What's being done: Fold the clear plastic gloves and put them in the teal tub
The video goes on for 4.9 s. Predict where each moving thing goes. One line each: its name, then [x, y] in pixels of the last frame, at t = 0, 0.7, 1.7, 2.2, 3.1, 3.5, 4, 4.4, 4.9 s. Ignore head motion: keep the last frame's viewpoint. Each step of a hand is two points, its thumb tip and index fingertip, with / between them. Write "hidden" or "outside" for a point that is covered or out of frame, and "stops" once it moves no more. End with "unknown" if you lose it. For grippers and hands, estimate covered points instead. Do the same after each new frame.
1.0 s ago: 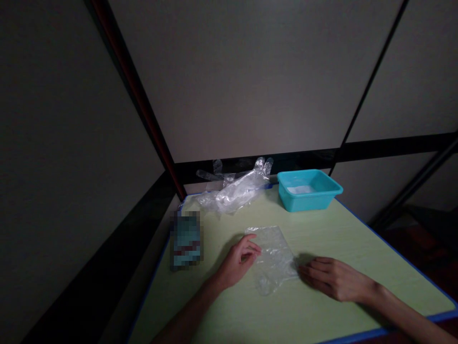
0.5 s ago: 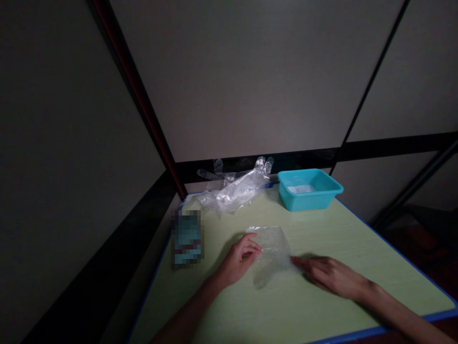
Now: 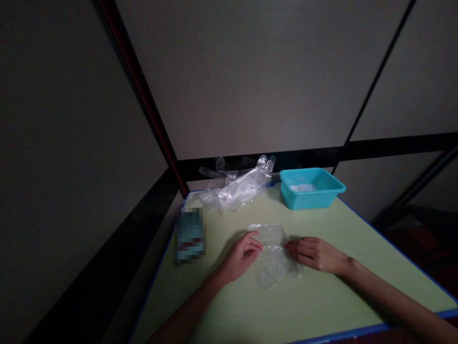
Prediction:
clear plastic glove: [273, 254] [268, 245] [267, 232] [269, 228] [265, 226] [264, 225] [264, 225] [266, 231] [266, 232]
left hand: [258, 253]/[260, 236] [249, 246]/[251, 233] [248, 230]/[245, 224] [254, 240]/[259, 231] [286, 259]/[284, 231] unknown
right hand: [298, 259]/[291, 259] [296, 255]/[287, 250] [288, 233]/[285, 225] [283, 233]/[290, 229] [290, 245]/[283, 236] stops

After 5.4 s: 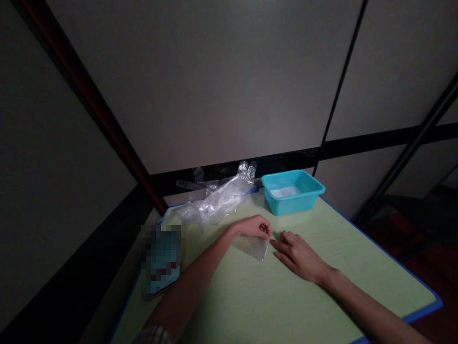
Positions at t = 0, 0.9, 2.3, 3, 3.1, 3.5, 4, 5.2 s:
left hand: [271, 241]/[270, 239] [268, 243]/[275, 237] [264, 255]/[262, 235] [249, 268]/[247, 242] [242, 265]/[244, 245] [230, 254]/[233, 239] [256, 263]/[270, 244] [265, 285]/[270, 244]
right hand: [277, 255]/[270, 246] [278, 253]/[272, 247] [277, 257]/[269, 246] [277, 256]/[268, 240] [276, 255]/[269, 239] [276, 267]/[269, 255] [276, 277]/[264, 262] [272, 287]/[257, 266]

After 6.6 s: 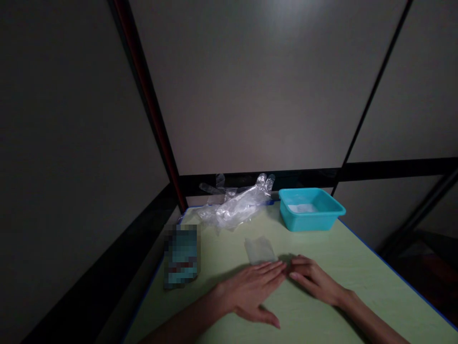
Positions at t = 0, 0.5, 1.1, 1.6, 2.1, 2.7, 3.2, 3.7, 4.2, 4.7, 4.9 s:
clear plastic glove: [261, 256] [260, 255] [261, 258] [260, 257] [260, 258] [260, 256] [264, 264] stops
left hand: [282, 327]/[288, 272] [286, 333]/[290, 278] [286, 333]/[291, 279] [287, 335]/[291, 280] [285, 336]/[291, 280] [283, 332]/[289, 278] [249, 281]/[254, 251] [253, 283]/[256, 252] [254, 282]/[257, 253] unknown
right hand: [290, 275]/[291, 286] [267, 250]/[258, 266] [248, 234]/[242, 249] [245, 220]/[239, 230] [275, 230]/[267, 240] [275, 234]/[266, 246] [275, 248]/[270, 253] [274, 250]/[270, 254] [271, 271]/[260, 249] [274, 274]/[263, 250] [275, 273]/[264, 250]

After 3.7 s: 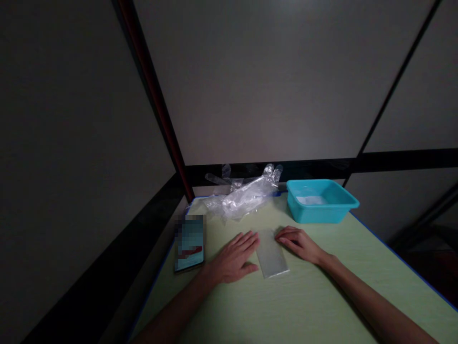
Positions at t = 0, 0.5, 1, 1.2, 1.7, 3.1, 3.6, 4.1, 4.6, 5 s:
clear plastic glove: [272, 254] [271, 255] [272, 254] [271, 254] [272, 253] [271, 238] [269, 238] [269, 241] [268, 242] [264, 241]
right hand: [280, 241]/[276, 245] [277, 261]/[266, 240] [280, 264]/[269, 241] [281, 263]/[270, 240] [290, 273]/[293, 276] [276, 239]/[282, 233] [277, 239]/[279, 229] [277, 239]/[279, 230] [277, 238]/[277, 230] [268, 253]/[262, 233]

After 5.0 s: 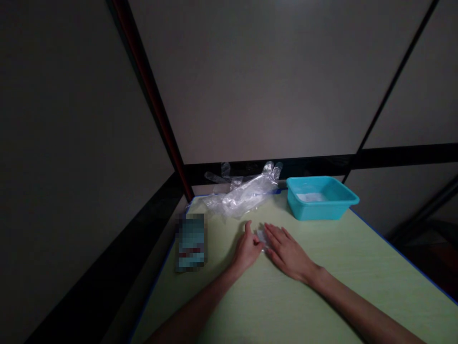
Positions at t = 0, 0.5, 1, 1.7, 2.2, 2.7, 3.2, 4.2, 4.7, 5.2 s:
left hand: [260, 244]/[253, 221] [258, 244]/[256, 225] [265, 258]/[268, 237] [268, 261]/[266, 238] [263, 260]/[264, 232] [264, 252]/[266, 240] [262, 237]/[258, 243] [261, 236]/[258, 238] [269, 243]/[265, 239] [269, 245]/[266, 231]
right hand: [269, 250]/[262, 231] [268, 254]/[262, 233] [270, 256]/[263, 233] [276, 261]/[272, 232] [279, 249]/[277, 249] [281, 242]/[278, 244] [276, 238]/[271, 226] [274, 240]/[268, 231] [273, 241]/[268, 233] [274, 239]/[268, 229]

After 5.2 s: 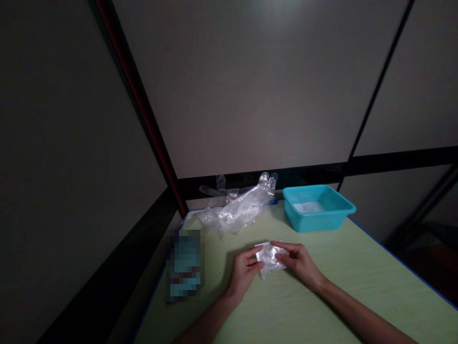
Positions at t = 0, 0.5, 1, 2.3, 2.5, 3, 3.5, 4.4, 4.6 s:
clear plastic glove: [271, 257] [272, 254] hidden [274, 281] [273, 278] [274, 279] [278, 280] [279, 262] [284, 258]
left hand: [270, 263]/[266, 246] [270, 262]/[257, 235] [260, 252]/[271, 253] [271, 263]/[278, 264] [270, 261]/[280, 262] [269, 262]/[281, 264] [273, 268]/[286, 270] [280, 269]/[283, 266] [288, 269]/[295, 267]
right hand: [275, 256]/[268, 244] [276, 256]/[270, 238] [288, 254]/[285, 235] [272, 256]/[270, 258] [275, 253]/[275, 257] [278, 248]/[277, 254] [276, 255]/[277, 259] [281, 258]/[273, 249] [287, 251]/[278, 246]

